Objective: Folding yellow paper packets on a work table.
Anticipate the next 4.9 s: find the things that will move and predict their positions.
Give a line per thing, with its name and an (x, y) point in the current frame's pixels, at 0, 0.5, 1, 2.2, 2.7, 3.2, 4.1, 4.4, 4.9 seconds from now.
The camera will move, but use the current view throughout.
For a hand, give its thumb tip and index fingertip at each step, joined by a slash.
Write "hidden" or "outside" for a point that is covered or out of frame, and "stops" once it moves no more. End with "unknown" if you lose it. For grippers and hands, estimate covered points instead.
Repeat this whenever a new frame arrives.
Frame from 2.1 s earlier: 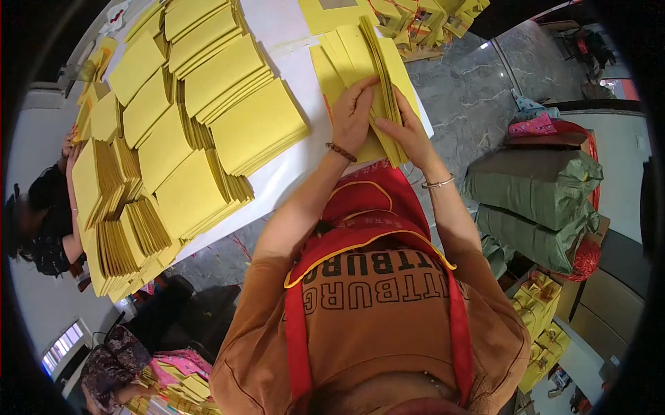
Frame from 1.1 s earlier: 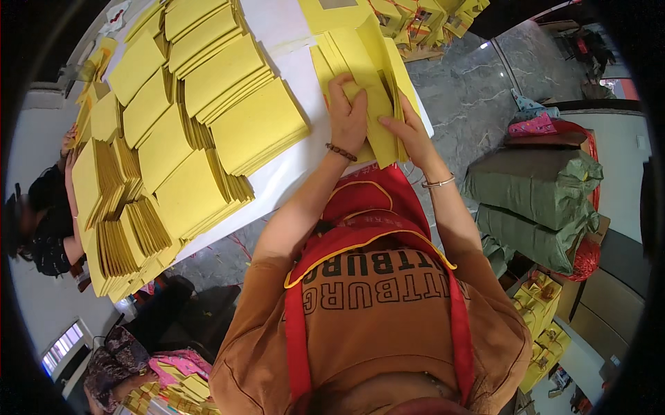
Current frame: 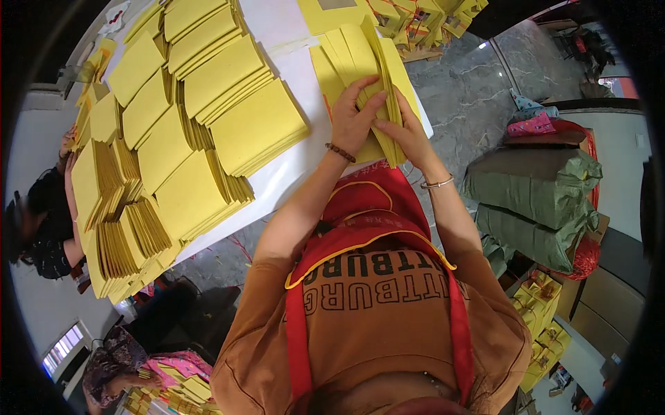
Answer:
right hand: (378, 124)/(387, 86) (376, 123)/(386, 85) (376, 124)/(386, 85) (378, 123)/(387, 87) (388, 113)/(386, 86) (378, 120)/(388, 85) (375, 122)/(387, 85) (379, 120)/(389, 85) (384, 117)/(387, 87)

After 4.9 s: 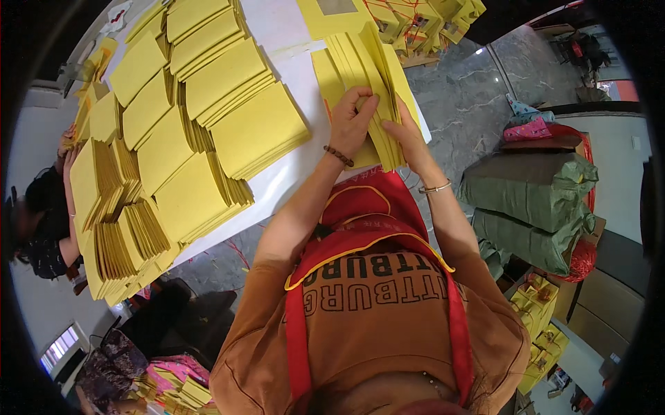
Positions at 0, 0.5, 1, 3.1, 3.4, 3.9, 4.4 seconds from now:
left hand: (376, 99)/(374, 95) (366, 92)/(364, 80) (386, 100)/(379, 85) (386, 101)/(378, 86) (382, 99)/(378, 89) (360, 96)/(360, 96) (365, 93)/(362, 82)
right hand: (384, 122)/(387, 93) (383, 123)/(387, 93) (380, 126)/(389, 92) (381, 125)/(389, 92) (384, 123)/(389, 93) (395, 111)/(393, 90) (397, 92)/(386, 84)

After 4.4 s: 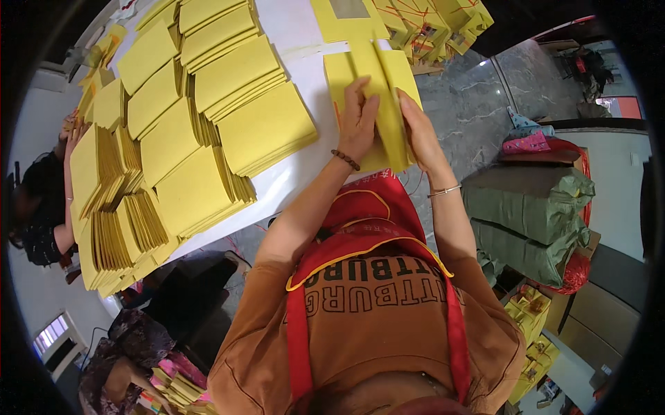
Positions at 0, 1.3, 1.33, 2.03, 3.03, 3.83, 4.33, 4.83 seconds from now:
bunch of yellow paper packets: (378, 104) (385, 109) (385, 108) (397, 119) (381, 124) stops
left hand: (373, 98)/(370, 88) (355, 94)/(352, 75) (356, 93)/(352, 71) (360, 142)/(381, 132) (346, 140)/(341, 137) (350, 129)/(331, 103) (403, 148)/(399, 111) (393, 145)/(396, 113)
right hand: (405, 99)/(394, 91) (432, 115)/(418, 94) (431, 113)/(418, 92) (429, 115)/(416, 108) (416, 135)/(415, 130) (414, 129)/(423, 119) (413, 130)/(423, 120) (372, 147)/(379, 106)

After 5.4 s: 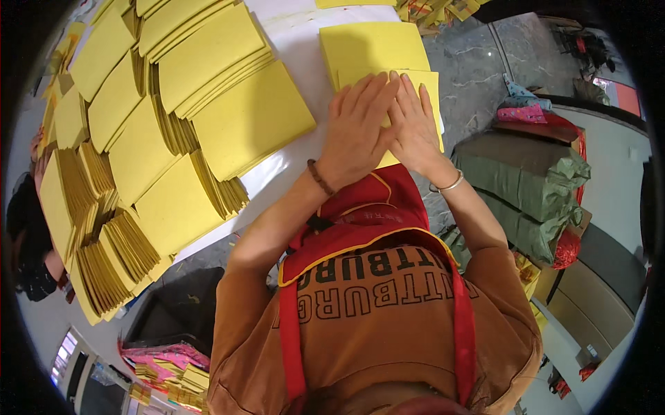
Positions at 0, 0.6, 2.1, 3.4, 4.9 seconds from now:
bunch of yellow paper packets: (389, 112) (386, 113) (251, 112) stops
bunch of yellow paper packets: (374, 52) (374, 52) (374, 52) (377, 89) (395, 92)
left hand: (395, 128)/(391, 84) (389, 136)/(395, 109) (264, 135)/(263, 102) (357, 121)/(317, 89) (406, 82)/(400, 79)
right hand: (380, 126)/(385, 87) (459, 88)/(452, 66) (448, 87)/(444, 74) (423, 105)/(417, 90) (416, 130)/(420, 103)

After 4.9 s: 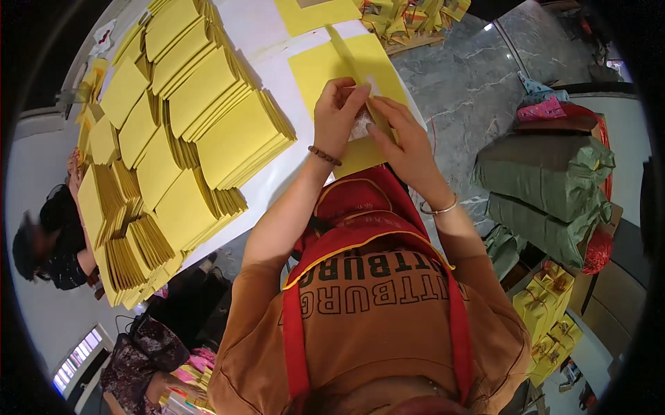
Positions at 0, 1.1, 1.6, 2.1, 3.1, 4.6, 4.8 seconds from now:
left hand: (361, 88)/(360, 86) (353, 86)/(359, 88) (352, 86)/(358, 88) (362, 90)/(358, 78) (358, 97)/(333, 65) (363, 96)/(356, 74) (369, 96)/(359, 75)
right hand: (374, 130)/(375, 103) (382, 101)/(387, 76) (377, 101)/(379, 83) (360, 126)/(373, 82) (365, 130)/(373, 89) (365, 133)/(376, 89) unknown

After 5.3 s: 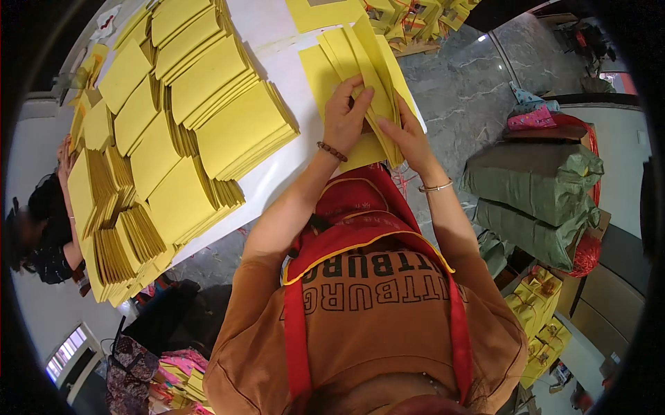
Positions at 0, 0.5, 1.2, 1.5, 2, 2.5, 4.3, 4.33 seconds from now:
left hand: (370, 91)/(366, 79) (365, 90)/(359, 70) (377, 98)/(371, 87) (362, 95)/(361, 84) (380, 96)/(370, 79) (374, 97)/(369, 91) (373, 96)/(366, 94) (373, 96)/(365, 95)

